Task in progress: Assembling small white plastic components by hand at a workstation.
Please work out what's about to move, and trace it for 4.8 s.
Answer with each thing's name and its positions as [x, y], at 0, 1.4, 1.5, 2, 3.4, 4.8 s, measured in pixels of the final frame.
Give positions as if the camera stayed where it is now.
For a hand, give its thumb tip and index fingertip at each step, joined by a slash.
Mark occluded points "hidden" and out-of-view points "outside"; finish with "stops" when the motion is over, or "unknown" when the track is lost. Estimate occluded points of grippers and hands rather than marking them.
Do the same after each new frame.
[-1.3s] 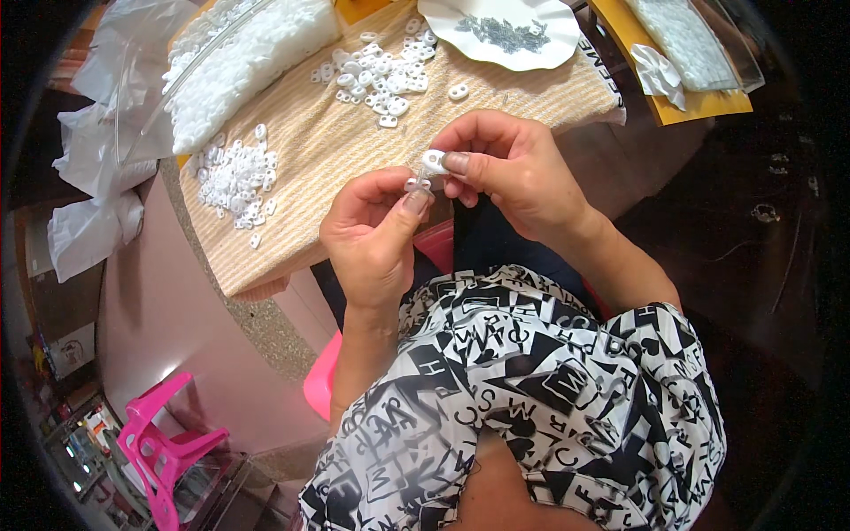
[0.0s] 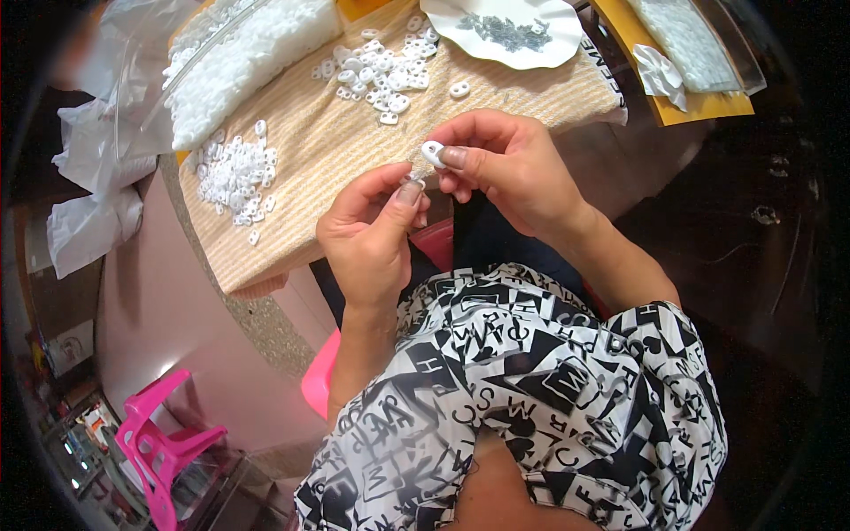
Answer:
white oval plastic housing with two holes: [433, 154] [430, 186] [433, 193] [434, 204] hidden hidden
small white plastic insert: [416, 182] [423, 199] [427, 205] hidden hidden hidden
left hand: [410, 189]/[402, 165] [431, 208]/[416, 173] [437, 217]/[419, 176] [439, 223]/[420, 199] [368, 169]/[356, 152] [332, 107]/[336, 100]
right hand: [449, 155]/[432, 145] [443, 182]/[433, 173] [446, 188]/[439, 182] [442, 206]/[437, 196] outside [506, 15]/[502, 12]

